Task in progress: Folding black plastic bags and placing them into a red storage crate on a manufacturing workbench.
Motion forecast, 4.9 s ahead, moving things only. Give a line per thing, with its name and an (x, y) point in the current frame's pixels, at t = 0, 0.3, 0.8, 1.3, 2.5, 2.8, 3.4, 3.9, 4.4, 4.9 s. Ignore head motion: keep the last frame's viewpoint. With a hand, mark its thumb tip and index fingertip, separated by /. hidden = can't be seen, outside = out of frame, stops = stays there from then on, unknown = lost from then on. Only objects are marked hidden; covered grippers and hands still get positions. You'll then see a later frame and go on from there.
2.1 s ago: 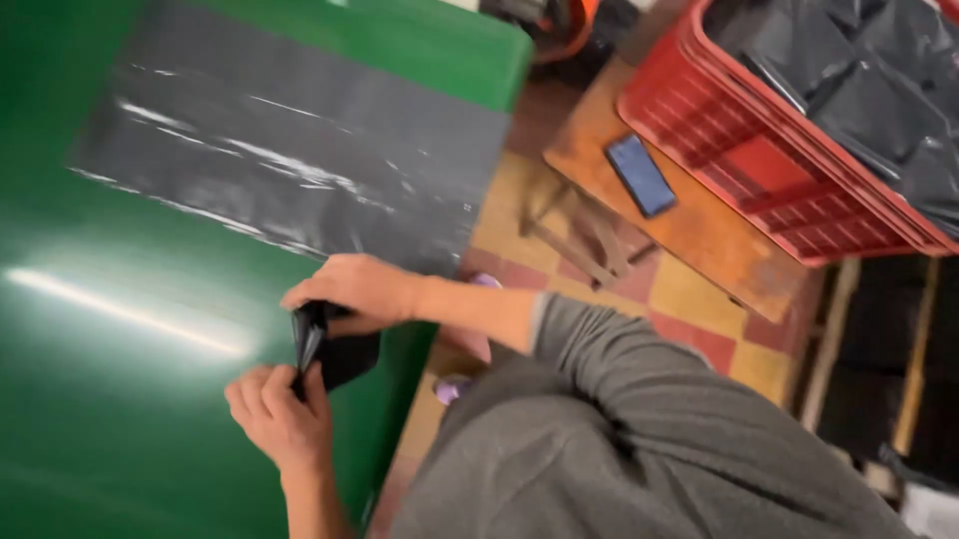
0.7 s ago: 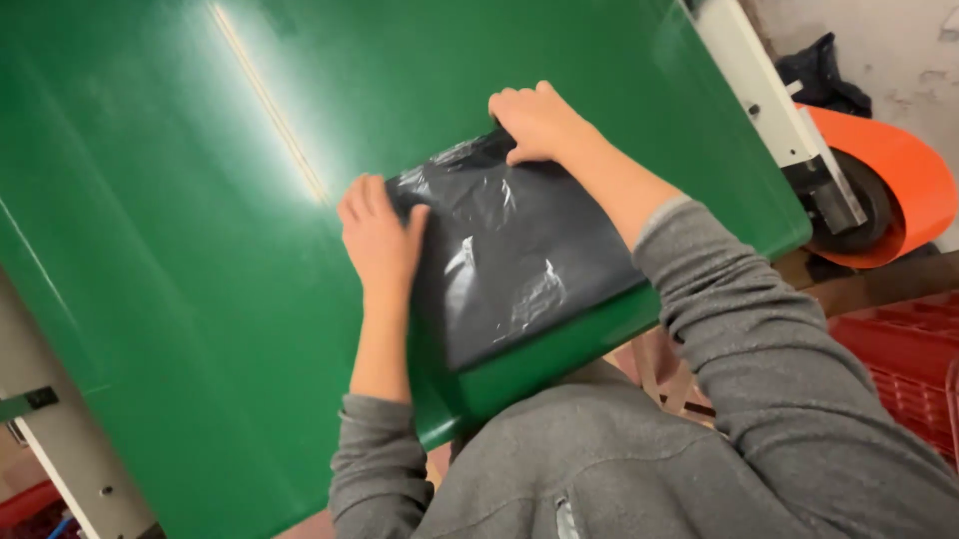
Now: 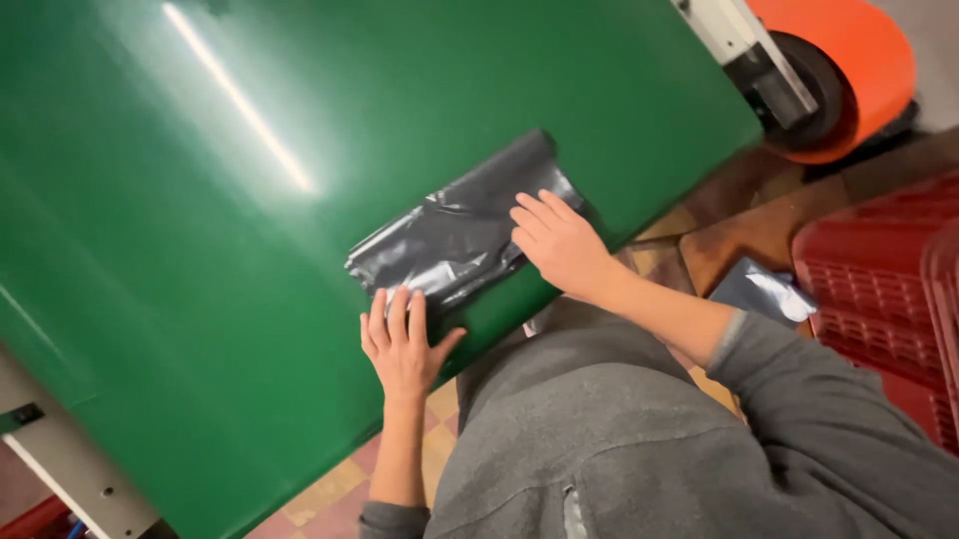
black plastic bag: (462, 228) (475, 238) (519, 332) (663, 451) (698, 314) stops
black plastic bag: hidden hidden hidden hidden (387, 299) (366, 267) (350, 228) (356, 207) (382, 236) (431, 228)
left hand: (456, 323)/(417, 292) (478, 341)/(470, 327) (505, 379)/(501, 363) (673, 457)/(656, 461) (461, 436)/(420, 419) (410, 410)/(406, 407) (186, 214)/(202, 210) (171, 181)/(160, 184) (187, 286)/(245, 245) (363, 344)/(355, 346)
right hand: (529, 246)/(521, 232) (477, 311)/(462, 290) (570, 371)/(553, 361) (735, 530)/(714, 503) (566, 436)/(562, 412) (502, 376)/(480, 342) (319, 141)/(315, 119) (298, 114)/(284, 73) (370, 235)/(350, 227) (402, 353)/(368, 333)

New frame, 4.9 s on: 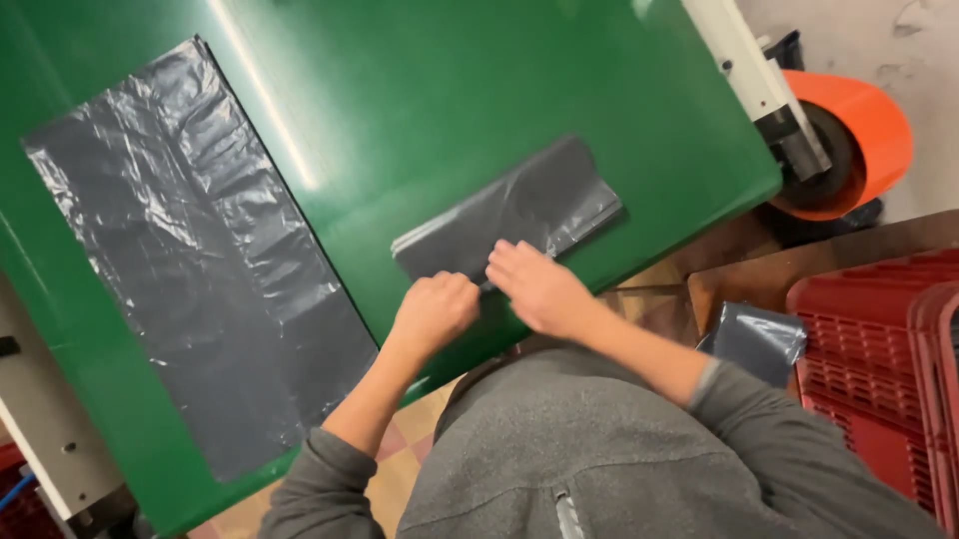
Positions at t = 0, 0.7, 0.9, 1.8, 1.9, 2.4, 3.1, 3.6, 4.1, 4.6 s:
black plastic bag: (506, 217) (524, 234) (557, 206) (557, 206) (557, 206) (557, 206) (557, 206) (557, 206) (557, 206) (516, 186)
black plastic bag: (198, 258) (198, 258) (198, 258) (293, 273) (292, 276) (273, 235) (252, 245) (281, 260) (327, 239) (503, 201)
left hand: (464, 292)/(457, 293) (446, 277)/(411, 265) (350, 399)/(281, 380) (244, 515)/(235, 498) (186, 494)/(189, 478) (35, 171)/(26, 172) (39, 261)/(115, 251) (225, 347)/(219, 336) (270, 239)/(247, 237) (456, 193)/(438, 189)
right hand: (517, 295)/(494, 269) (561, 277)/(566, 258) (444, 383)/(430, 349) (365, 447)/(351, 432) (375, 400)/(352, 372) (186, 109)/(180, 90) (243, 246)/(227, 241) (239, 350)/(204, 325) (337, 252)/(338, 255) (522, 202)/(561, 173)

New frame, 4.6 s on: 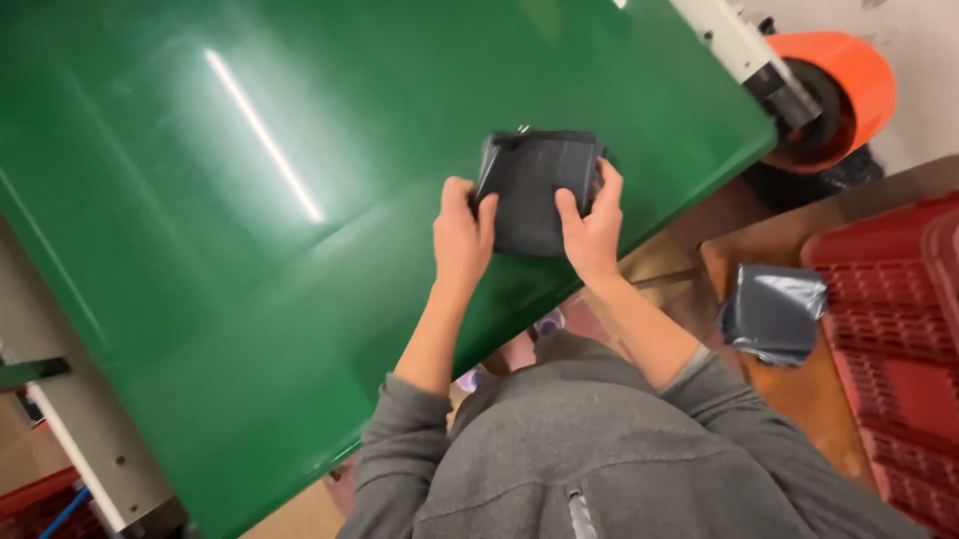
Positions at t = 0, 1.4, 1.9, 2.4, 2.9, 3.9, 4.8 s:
black plastic bag: (776, 311) hidden (590, 318) (607, 334) (774, 320) hidden hidden
black plastic bag: (539, 183) (681, 324) hidden hidden hidden hidden hidden
black plastic bag: (536, 198) outside outside outside outside hidden hidden
black plastic bag: hidden hidden hidden hidden hidden (165, 303) (72, 242)
left hand: (492, 195)/(473, 194) (793, 335)/(804, 311) (598, 303)/(579, 299) (637, 329)/(630, 316) (927, 315)/(927, 281) (335, 401)/(262, 373) (55, 314)/(51, 308)
right hand: (558, 195)/(594, 161) (890, 342)/(893, 332) (943, 363)/outside (733, 368)/(765, 331) (922, 337)/(942, 305) (365, 396)/(335, 350) (245, 223)/(240, 209)

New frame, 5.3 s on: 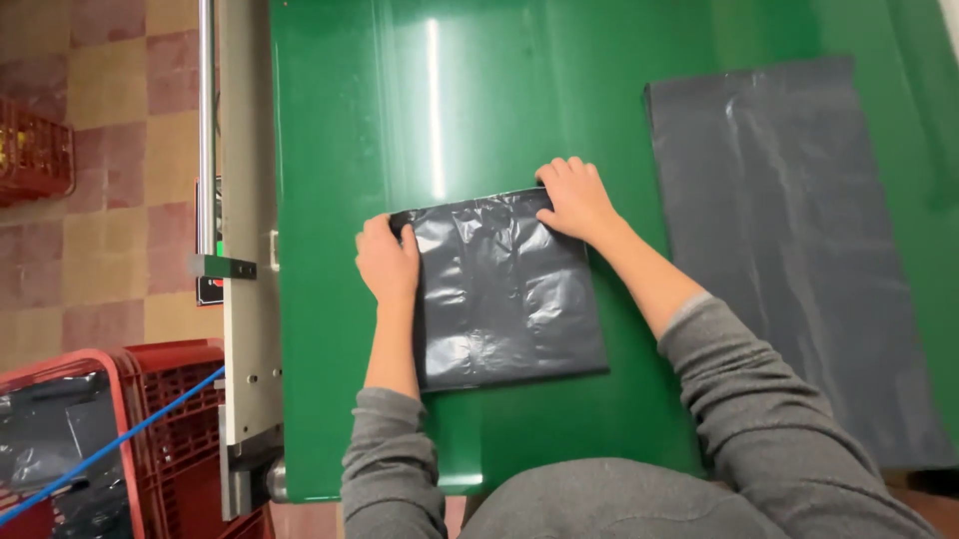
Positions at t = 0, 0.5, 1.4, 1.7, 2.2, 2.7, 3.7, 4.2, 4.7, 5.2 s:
black plastic bag: (506, 289) (499, 321) (617, 378) (640, 372) (573, 387) stops
black plastic bag: (794, 262) (794, 262) (794, 262) (794, 262) (803, 267) (741, 306) (750, 281) (781, 326) (822, 345) (876, 380)
left hand: (408, 227)/(392, 227) (382, 286)/(444, 273) (576, 362)/(589, 396) (625, 380)/(600, 374) outside/(868, 505) (820, 515)/(807, 501) (688, 260)/(716, 249) (770, 430)/(771, 398) (832, 324)/(816, 360) (902, 413)/(885, 400)
right hand: (538, 214)/(539, 183) (582, 315)/(574, 297) (626, 441)/(617, 430) (672, 418)/(664, 409) outside/(912, 491) outside (866, 226)/(877, 212) (929, 413)/(925, 399) (880, 418)/(869, 403) (880, 402)/(881, 396)

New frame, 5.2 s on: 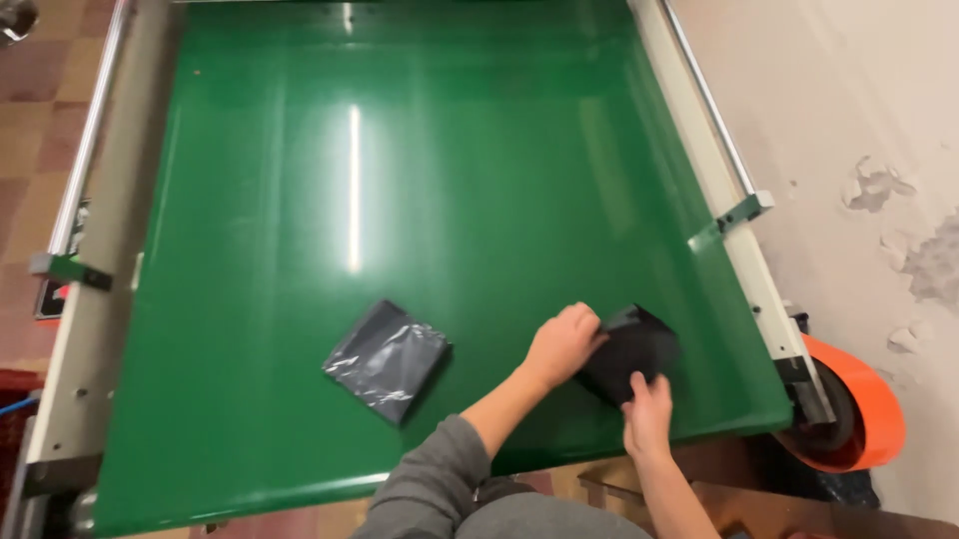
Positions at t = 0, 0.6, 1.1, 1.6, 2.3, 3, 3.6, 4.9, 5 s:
black plastic bag: (387, 361) (362, 329) (388, 436) outside outside hidden hidden hidden hidden
black plastic bag: (629, 356) (345, 306) (416, 455) outside outside outside outside hidden hidden
black plastic bag: hidden hidden hidden hidden hidden hidden hidden (237, 451) (214, 467)
left hand: (605, 338)/(592, 327) (324, 286)/(300, 276) (390, 433)/(391, 405) outside outside outside outside outside outside
right hand: (636, 377)/(639, 375) (359, 330)/(394, 297) (402, 458)/(447, 391) outside outside outside outside outside outside

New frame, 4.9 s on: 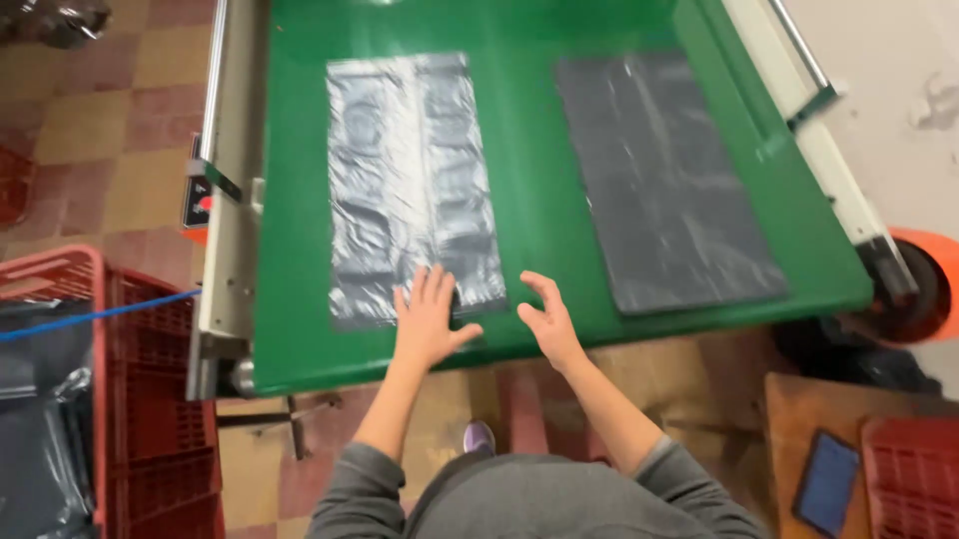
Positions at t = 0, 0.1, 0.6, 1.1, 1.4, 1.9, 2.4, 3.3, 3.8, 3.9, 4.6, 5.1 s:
black plastic bag: (411, 187) (395, 204) (386, 232) (402, 165) (405, 164) (399, 166) (425, 193) (464, 227) (435, 243) stops
black plastic bag: (664, 180) (664, 180) (664, 180) (664, 180) (664, 180) (664, 180) (664, 180) (664, 180) (622, 176) (612, 196) (570, 236) (573, 234)
left hand: (476, 324)/(443, 276) (462, 345)/(438, 288) (410, 363)/(416, 342) (329, 111)/(324, 108) (334, 105)/(326, 102) (285, 152)/(343, 156) (373, 239)/(369, 238) (457, 201)/(435, 185) (609, 287)/(621, 273) (609, 288)/(619, 272) (514, 105)/(501, 111) (523, 125)/(544, 137)
right hand: (519, 310)/(522, 278) (500, 294)/(502, 266) (481, 344)/(471, 333) (451, 99)/(458, 91) (426, 95)/(428, 65) (447, 143)/(438, 131) (422, 227)/(404, 202) (533, 284)/(546, 250) (648, 301)/(659, 255) (712, 300)/(705, 272) (618, 87)/(620, 81) (614, 93)/(610, 77)

